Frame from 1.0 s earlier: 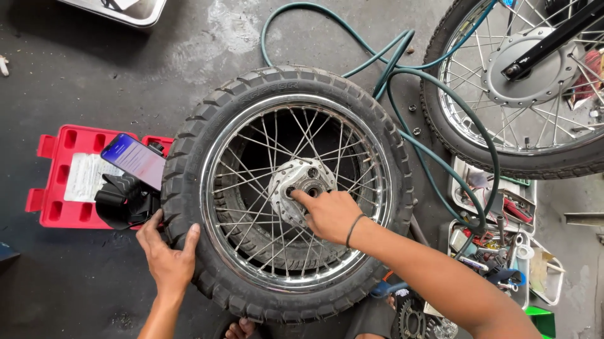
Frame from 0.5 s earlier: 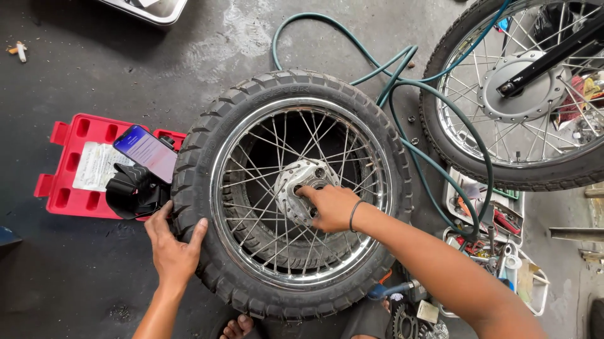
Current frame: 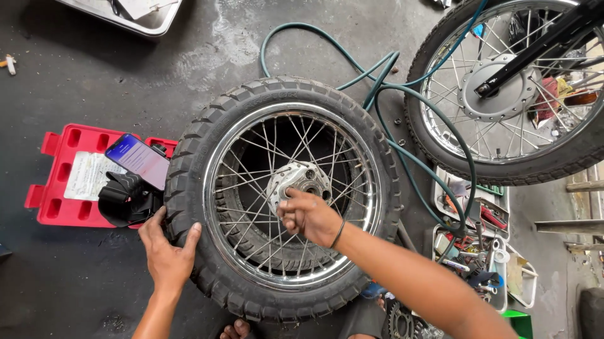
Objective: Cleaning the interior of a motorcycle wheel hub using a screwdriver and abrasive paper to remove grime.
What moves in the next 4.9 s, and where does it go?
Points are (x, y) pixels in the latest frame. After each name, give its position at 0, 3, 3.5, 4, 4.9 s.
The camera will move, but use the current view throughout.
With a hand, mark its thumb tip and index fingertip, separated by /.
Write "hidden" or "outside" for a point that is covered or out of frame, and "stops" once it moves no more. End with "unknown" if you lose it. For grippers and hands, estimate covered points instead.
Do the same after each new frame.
dark abrasive paper with yellow backing: hidden (568, 280) (543, 258) (513, 266) (443, 207)
right hand: (282, 208)/(283, 192) (562, 281)/(568, 279) (557, 263)/(562, 271) (497, 258)/(500, 249) (432, 208)/(418, 197)

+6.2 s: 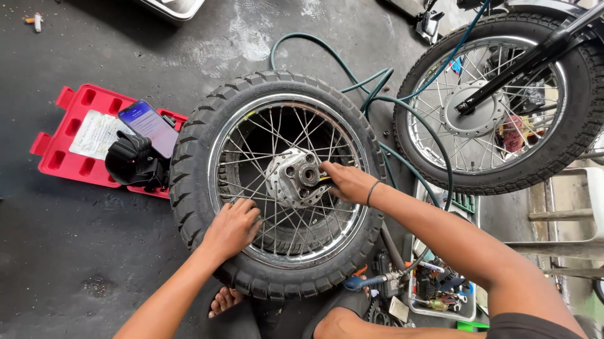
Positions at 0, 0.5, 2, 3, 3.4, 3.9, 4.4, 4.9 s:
left hand: (257, 223)/(254, 216) (258, 224)/(259, 210) (216, 197)/(168, 173) (215, 191)/(170, 166) stops
right hand: (329, 192)/(326, 171) (336, 187)/(332, 181) (322, 179)/(322, 179) (321, 180)/(320, 180) (320, 180)/(319, 180) (338, 174)/(335, 172) (329, 178)/(325, 177) (324, 179)/(324, 183)

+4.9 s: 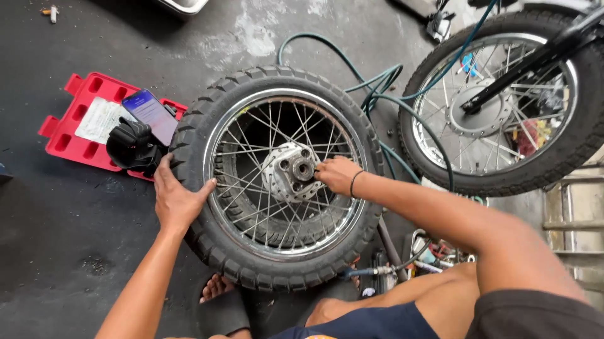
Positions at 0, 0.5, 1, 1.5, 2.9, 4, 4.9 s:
right hand: (323, 177)/(322, 182) (319, 179)/(320, 182) (316, 176)/(315, 179) (317, 175)/(315, 179) (330, 178)/(324, 157) (317, 175)/(323, 170) (317, 175)/(325, 173)

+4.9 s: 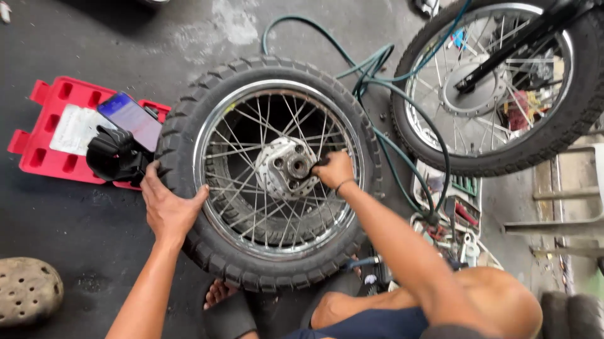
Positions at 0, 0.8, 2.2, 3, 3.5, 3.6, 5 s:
dark abrasive paper with yellow backing: (320, 164) (316, 168) (311, 186) (321, 179) (324, 178) (331, 170) (324, 196)
left hand: (204, 187)/(156, 161) (205, 186)/(156, 161) (204, 185)/(154, 163) (206, 184)/(157, 161) (207, 185)/(159, 162) (207, 185)/(158, 161) (286, 208)/(281, 202)
right hand: (315, 166)/(324, 164) (313, 168)/(322, 167) (312, 207)/(310, 173) (325, 193)/(316, 171) (327, 188)/(319, 173) (327, 183)/(324, 172) (315, 198)/(322, 191)

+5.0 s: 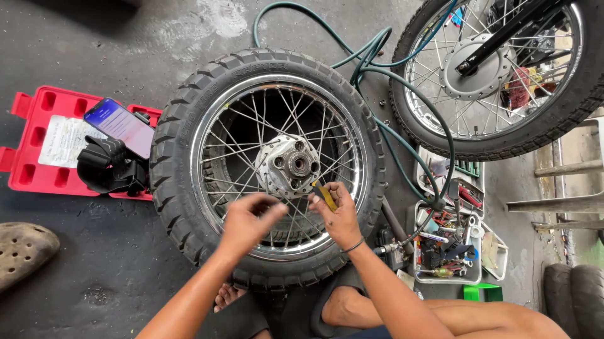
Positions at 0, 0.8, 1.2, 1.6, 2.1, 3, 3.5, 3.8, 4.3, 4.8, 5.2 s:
dark abrasive paper with yellow backing: (324, 195) (298, 183) (301, 187) (302, 185) (299, 183) (326, 192) (367, 171) (398, 159) (377, 157) (387, 162) (396, 156)
left hand: (284, 210)/(279, 204) (188, 176)/(143, 167) (188, 175)/(144, 167) (187, 173)/(143, 166) (187, 173)/(141, 164) (243, 170)/(227, 155) (368, 184)/(362, 187) (402, 166)/(393, 164) (376, 151)/(372, 153) (389, 153)/(382, 152) (398, 158)/(400, 149)
right hand: (314, 197)/(321, 190) (299, 194)/(304, 190) (299, 188)/(298, 187) (297, 188)/(299, 189) (297, 181)/(300, 189) (306, 205)/(316, 180) (371, 178)/(388, 175) (400, 160)/(404, 160) (386, 157)/(387, 154) (393, 157)/(394, 158) (393, 166)/(395, 158)

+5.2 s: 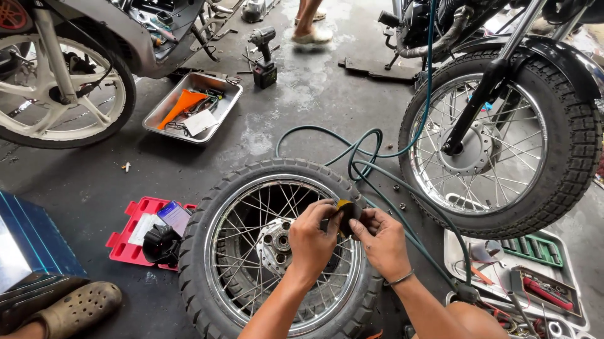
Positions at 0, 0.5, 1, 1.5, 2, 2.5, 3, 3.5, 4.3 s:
left hand: (338, 215)/(335, 208) (340, 217)/(345, 214) (341, 224)/(343, 217) (342, 228)/(343, 223) (333, 219)/(334, 209) (328, 214)/(335, 219) (334, 221)/(342, 216) (341, 215)/(343, 210) (348, 220)/(345, 218)
right hand: (354, 225)/(357, 219) (355, 229)/(364, 199) (354, 236)/(355, 211) (350, 234)/(349, 226) (359, 235)/(352, 220) (355, 232)/(356, 225) (358, 220)/(362, 217) (357, 223)/(363, 207) (356, 216)/(361, 225)

